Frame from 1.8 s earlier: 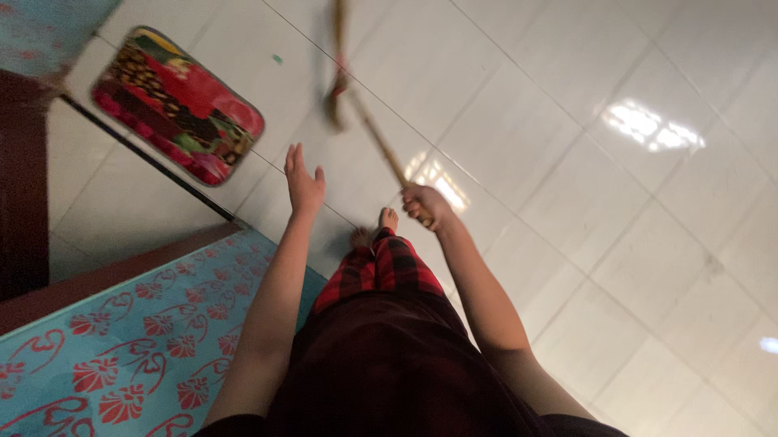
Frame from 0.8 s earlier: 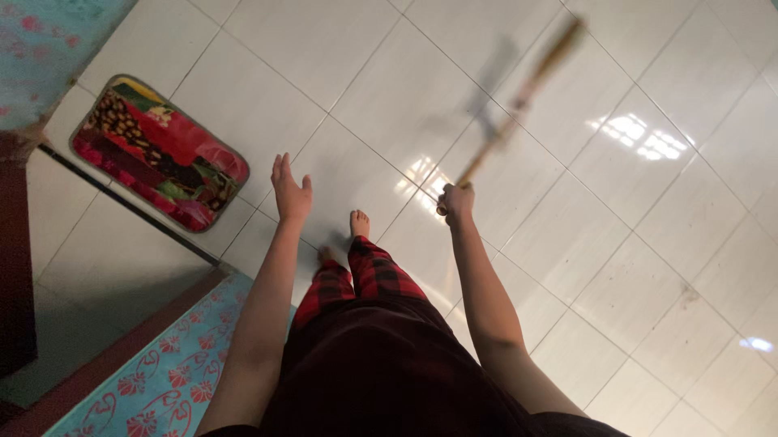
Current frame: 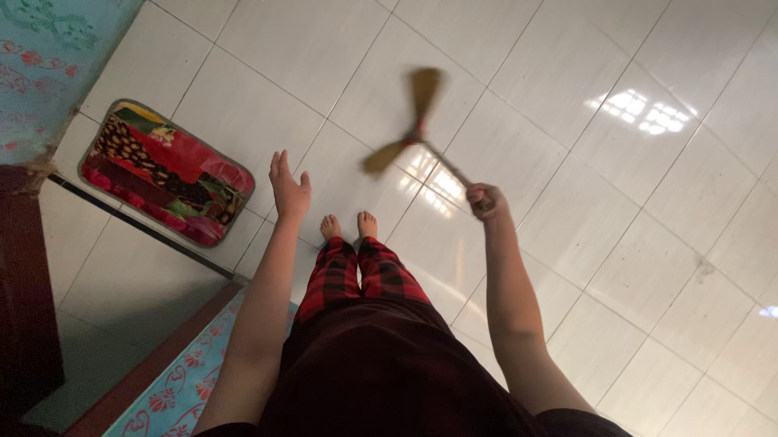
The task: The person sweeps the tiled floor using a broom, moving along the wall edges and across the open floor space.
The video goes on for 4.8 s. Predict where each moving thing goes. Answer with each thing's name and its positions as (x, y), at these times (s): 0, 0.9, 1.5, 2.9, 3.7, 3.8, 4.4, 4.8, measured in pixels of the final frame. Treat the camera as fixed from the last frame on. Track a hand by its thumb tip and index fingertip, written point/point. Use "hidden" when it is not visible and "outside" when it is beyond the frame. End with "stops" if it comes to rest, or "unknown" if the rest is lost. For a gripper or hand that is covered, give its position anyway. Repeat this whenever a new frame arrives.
straw broom with wooden handle: (424, 143) (167, 212) (211, 28) (67, 156) outside outside (283, 5) outside
left hand: (306, 174)/(283, 151) (191, 239)/(155, 236) (158, 195)/(123, 191) (118, 204)/(82, 197) (129, 94)/(102, 73) (125, 93)/(98, 72) (176, 54)/(150, 23) (191, 56)/(170, 22)
right hand: (468, 182)/(466, 182) (259, 209)/(265, 207) (260, 134)/(265, 132) (124, 149)/(127, 151) (178, 45)/(188, 45) (168, 42)/(177, 42) (360, 34)/(350, 41) (320, 91)/(328, 93)

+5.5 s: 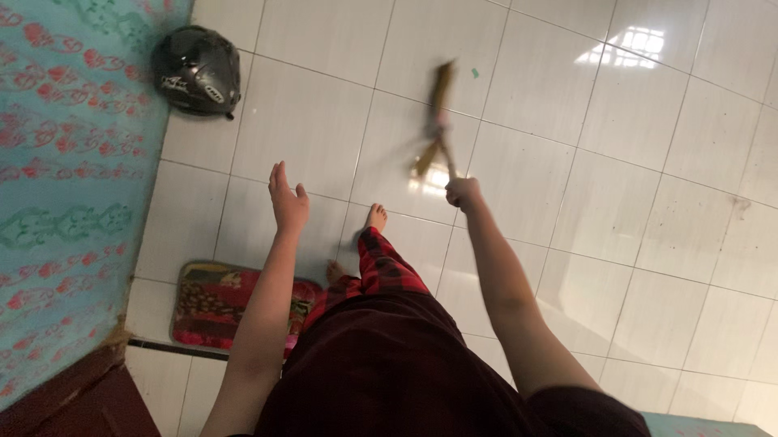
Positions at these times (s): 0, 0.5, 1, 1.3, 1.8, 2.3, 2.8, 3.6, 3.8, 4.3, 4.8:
straw broom with wooden handle: (442, 136) (392, 50) (403, 51) (482, 20) outside outside outside outside outside outside outside
left hand: (300, 185)/(281, 161) (331, 129)/(313, 102) (307, 56)/(290, 26) (293, 17)/outside outside outside outside outside outside outside outside
right hand: (443, 187)/(447, 192) (413, 164)/(413, 155) (448, 93)/(448, 95) (417, 70)/(422, 76) outside outside outside outside outside outside outside

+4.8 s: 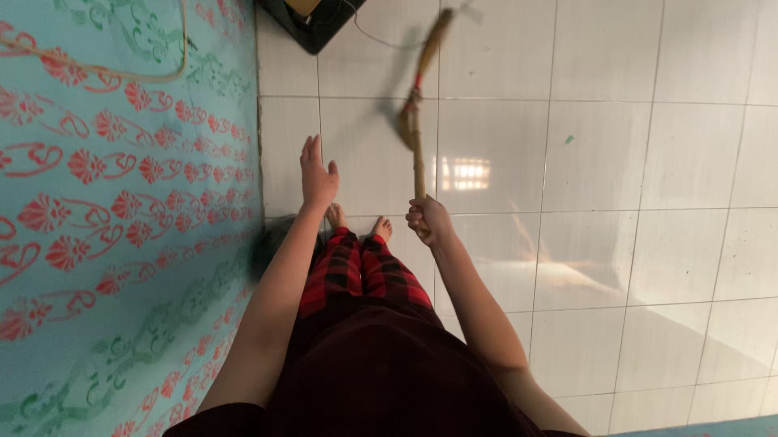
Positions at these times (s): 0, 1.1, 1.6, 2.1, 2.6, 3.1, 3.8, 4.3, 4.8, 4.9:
straw broom with wooden handle: (415, 112) (499, 83) (402, 66) outside outside outside outside outside outside outside
left hand: (331, 163)/(315, 136) (359, 131)/(347, 103) (348, 45)/(335, 10) outside outside outside outside outside outside outside
right hand: (414, 200)/(418, 202) (461, 184)/(468, 184) (449, 109)/(447, 111) (464, 74)/(468, 73) outside/(537, 0) outside outside outside outside outside

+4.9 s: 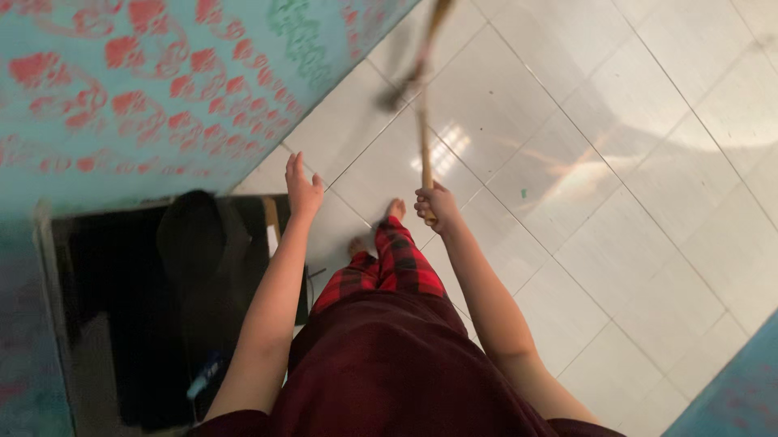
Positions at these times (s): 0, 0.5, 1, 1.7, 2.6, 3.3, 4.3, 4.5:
straw broom with wooden handle: (422, 85) (435, 89) (496, 5) (654, 87) (603, 137) (750, 125) (767, 92) (738, 201)
left hand: (316, 175)/(299, 151) (338, 129)/(323, 102) (384, 99)/(374, 71) (509, 48)/(519, 19) (647, 7)/outside (678, 32)/(701, 25) (723, 71)/(747, 64) (723, 111)/(746, 109)
right hand: (419, 191)/(424, 188) (473, 123)/(477, 124) (485, 132)/(486, 130) (581, 132)/(580, 134) (574, 100)/(572, 101) (627, 119)/(639, 134) (663, 120)/(667, 126) (639, 163)/(652, 177)

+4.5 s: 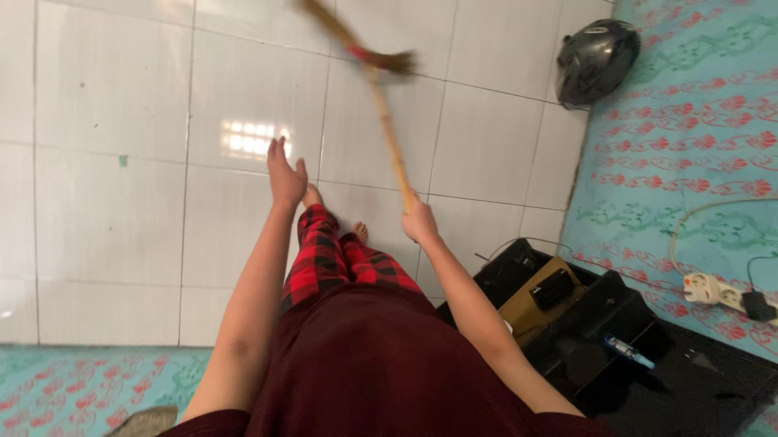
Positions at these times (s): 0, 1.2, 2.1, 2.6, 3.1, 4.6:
straw broom with wooden handle: (373, 80) outside outside outside outside outside
left hand: (300, 161)/(280, 139) (285, 70)/(264, 44) (252, 47)/(224, 31) outside outside outside
right hand: (405, 213)/(404, 188) (414, 110)/(417, 90) (335, 25)/(337, 28) outside outside/(256, 0) outside

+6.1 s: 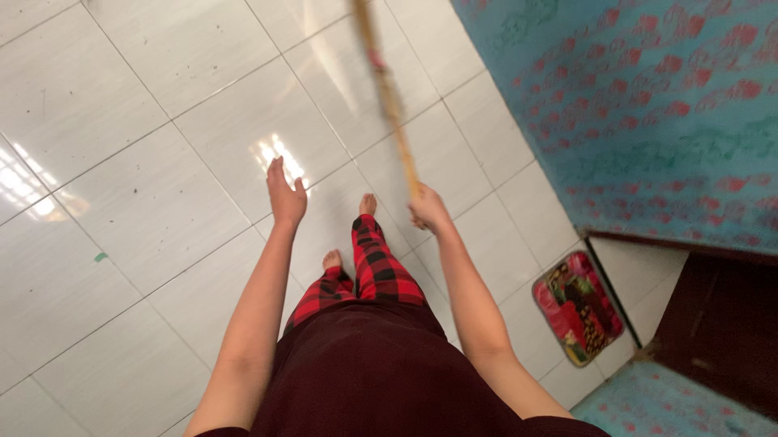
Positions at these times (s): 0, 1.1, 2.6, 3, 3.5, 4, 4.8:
straw broom with wooden handle: (385, 87) (301, 6) outside outside outside outside outside
left hand: (297, 179)/(278, 158) (287, 119)/(265, 99) outside outside outside outside outside
right hand: (412, 203)/(406, 189) (386, 123)/(381, 107) (398, 14)/(398, 13) (293, 32)/(297, 41) outside outside outside

